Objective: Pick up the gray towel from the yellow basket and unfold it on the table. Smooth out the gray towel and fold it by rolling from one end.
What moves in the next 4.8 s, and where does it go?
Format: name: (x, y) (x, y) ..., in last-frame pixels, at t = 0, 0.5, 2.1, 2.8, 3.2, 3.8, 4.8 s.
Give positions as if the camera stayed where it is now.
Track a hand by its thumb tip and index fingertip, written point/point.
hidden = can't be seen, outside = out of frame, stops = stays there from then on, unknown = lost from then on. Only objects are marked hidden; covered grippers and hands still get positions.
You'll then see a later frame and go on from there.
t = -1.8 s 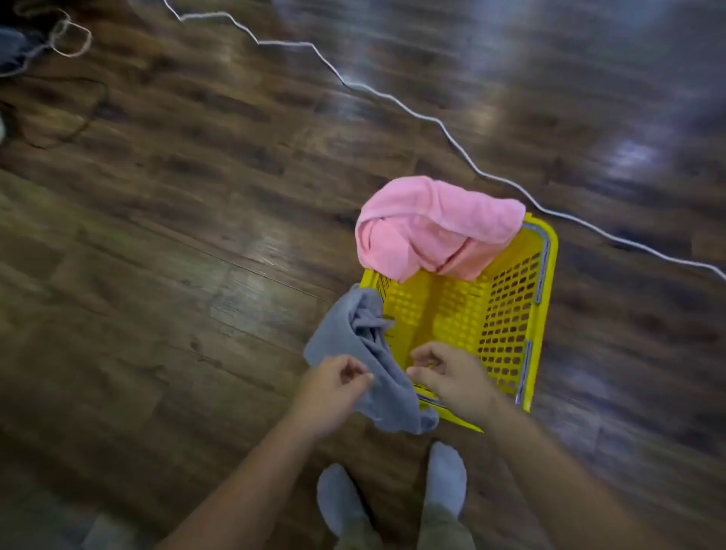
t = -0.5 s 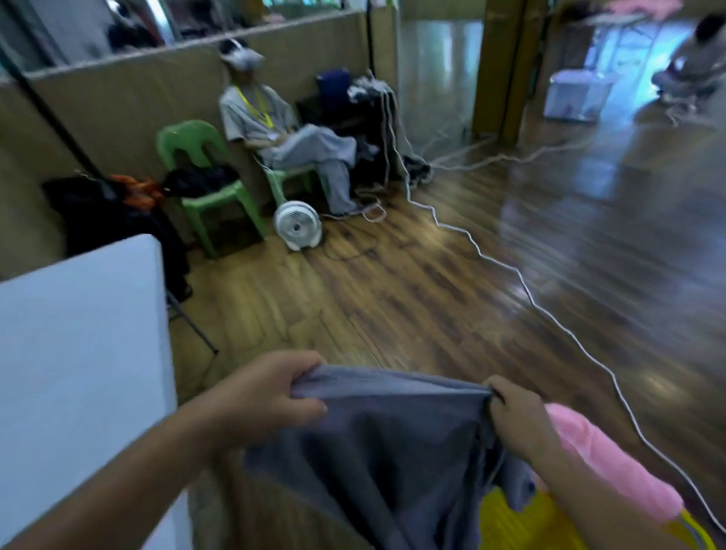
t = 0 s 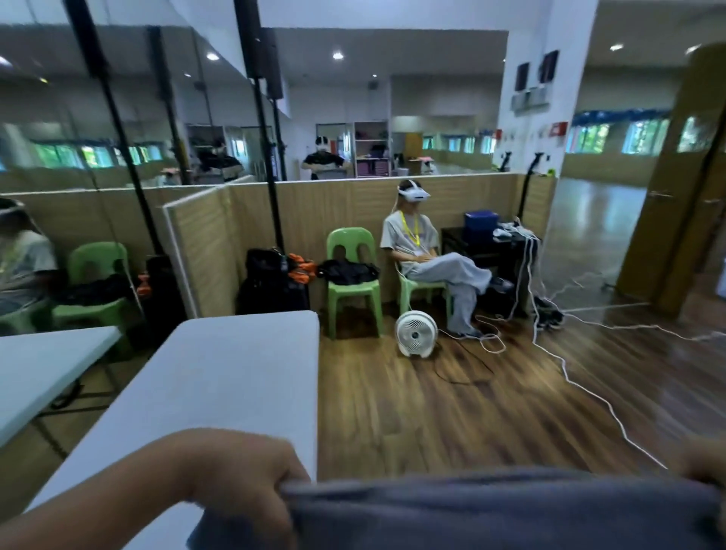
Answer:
gray towel: (370, 368) (221, 154) (127, 518) outside (125, 526) (144, 484) (171, 466)

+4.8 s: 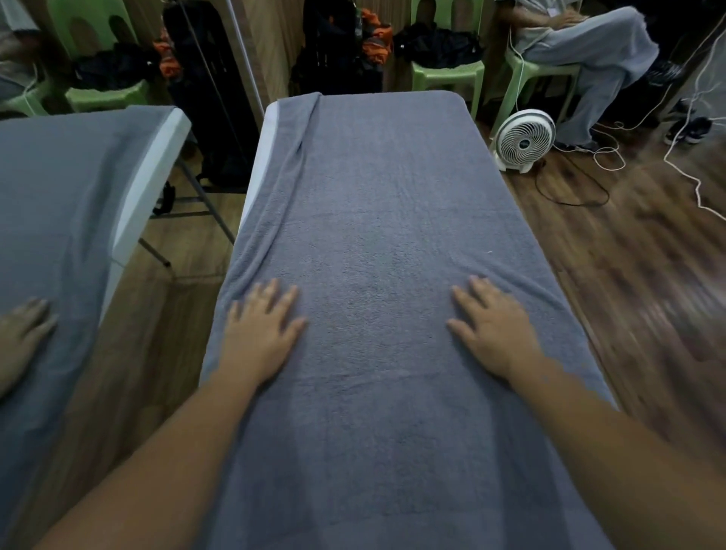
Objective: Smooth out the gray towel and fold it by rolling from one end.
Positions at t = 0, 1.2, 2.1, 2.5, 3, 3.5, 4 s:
gray towel: (383, 289) (412, 352) (397, 333) (405, 311) (413, 314) (395, 316) (402, 316)
left hand: (303, 319)/(292, 287) outside outside (267, 505)/(268, 472) outside (234, 541)/(242, 496) (212, 527)/(213, 541)
right hand: (451, 320)/(460, 286) outside outside (588, 487)/(567, 466) (624, 522)/(621, 524) (601, 513)/(574, 464) (617, 490)/(629, 496)

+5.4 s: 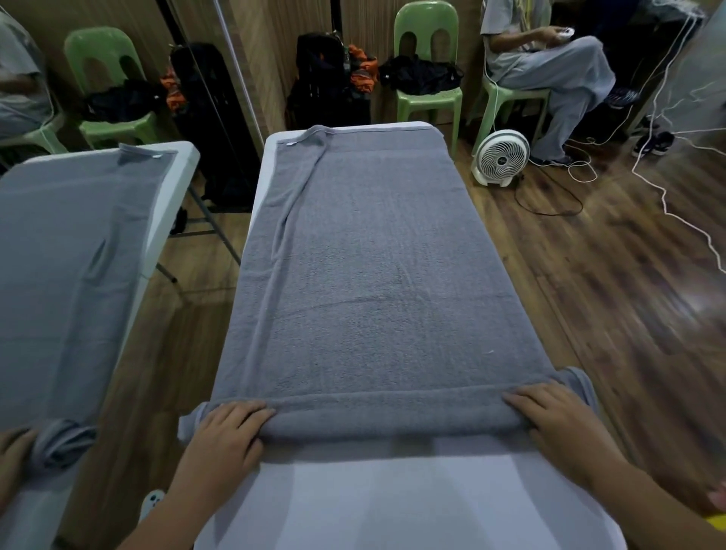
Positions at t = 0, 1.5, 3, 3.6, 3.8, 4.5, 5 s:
gray towel: (380, 301) (379, 303) (389, 341) (373, 336) (381, 329) (384, 341) (392, 370)
left hand: (255, 441)/(267, 419) (259, 428)/(267, 417) (270, 422)/(263, 425) (292, 283)/(289, 272) (312, 275)/(298, 256) (286, 430)/(287, 385) (272, 450)/(279, 441)
right hand: (531, 432)/(508, 408) (509, 408)/(510, 406) (503, 394)/(518, 398) (431, 294)/(438, 274) (427, 275)/(438, 253) (474, 416)/(473, 375) (500, 415)/(491, 409)

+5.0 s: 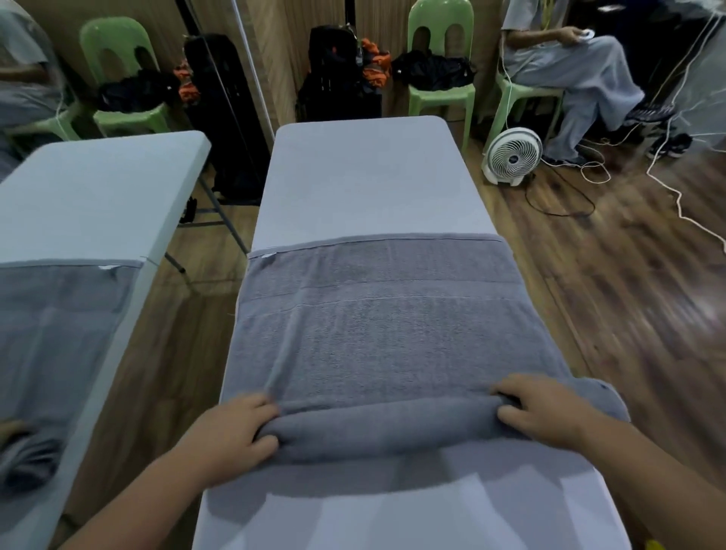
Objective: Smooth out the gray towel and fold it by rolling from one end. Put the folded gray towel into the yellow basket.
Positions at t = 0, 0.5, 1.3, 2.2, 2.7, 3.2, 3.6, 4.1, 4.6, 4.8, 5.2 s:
gray towel: (397, 363) (395, 345) (398, 336) (399, 369) (396, 341) (397, 335) (397, 362) (540, 323) outside outside outside
left hand: (275, 437)/(283, 429) (300, 443)/(296, 393) (298, 402)/(300, 365) (288, 406)/(290, 393) (286, 363)/(286, 330) (388, 333)/(400, 359) (351, 407)/(368, 318) (494, 338)/(521, 277) outside outside outside
right hand: (505, 411)/(496, 406) (496, 426)/(492, 375) (496, 396)/(486, 356) (492, 395)/(488, 377) (503, 357)/(490, 316) (380, 390)/(419, 323) (441, 400)/(404, 318) (593, 382)/(577, 295) outside outside outside

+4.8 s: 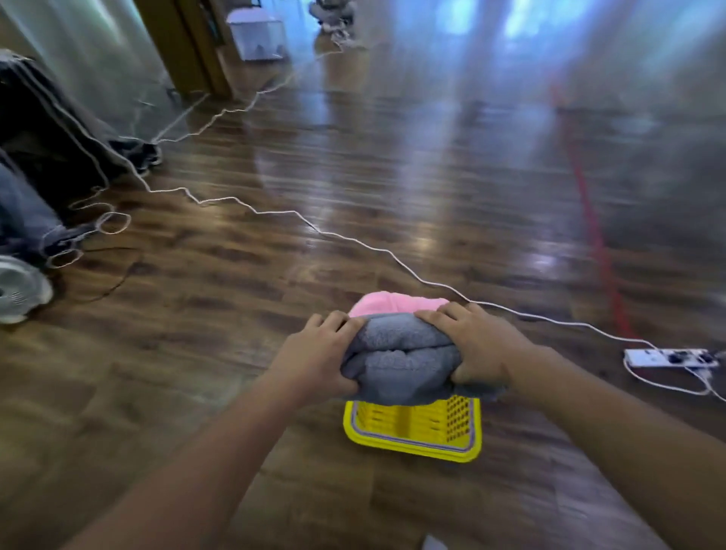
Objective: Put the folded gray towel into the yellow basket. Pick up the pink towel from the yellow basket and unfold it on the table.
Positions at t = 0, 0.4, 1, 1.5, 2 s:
gray towel: (400, 358) (416, 354) (405, 415) (407, 399) (407, 399)
pink towel: (395, 304) (395, 304) (395, 304) (395, 304) (381, 313)
left hand: (357, 389)/(364, 320) (382, 374)/(387, 338) (387, 412)/(384, 413) (398, 323)/(396, 305) (343, 309)/(343, 314)
right hand: (451, 381)/(418, 313) (451, 381)/(432, 334) (428, 433)/(420, 411) (410, 335)/(409, 306) (410, 292)/(407, 294)

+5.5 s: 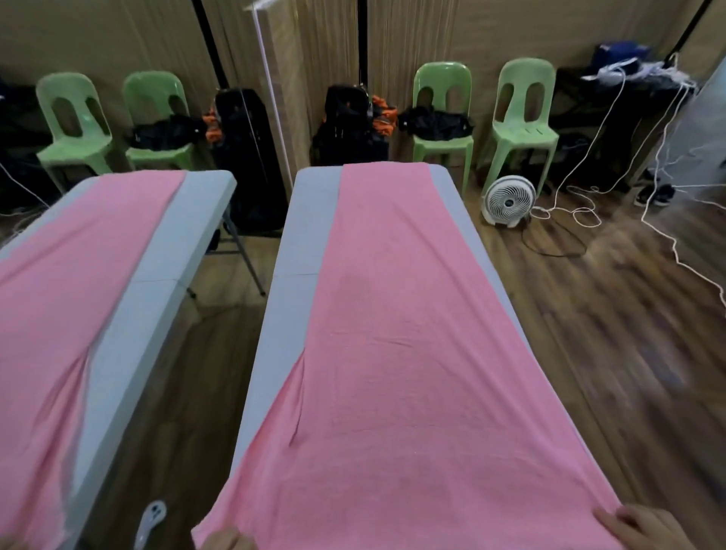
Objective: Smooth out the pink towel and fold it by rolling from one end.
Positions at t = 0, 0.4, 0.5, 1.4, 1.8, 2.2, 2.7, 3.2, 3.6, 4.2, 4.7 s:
pink towel: hidden (404, 360) (404, 356) (409, 347) (398, 338) (399, 336) (394, 329) (389, 318) (389, 310) (398, 348) (421, 345)

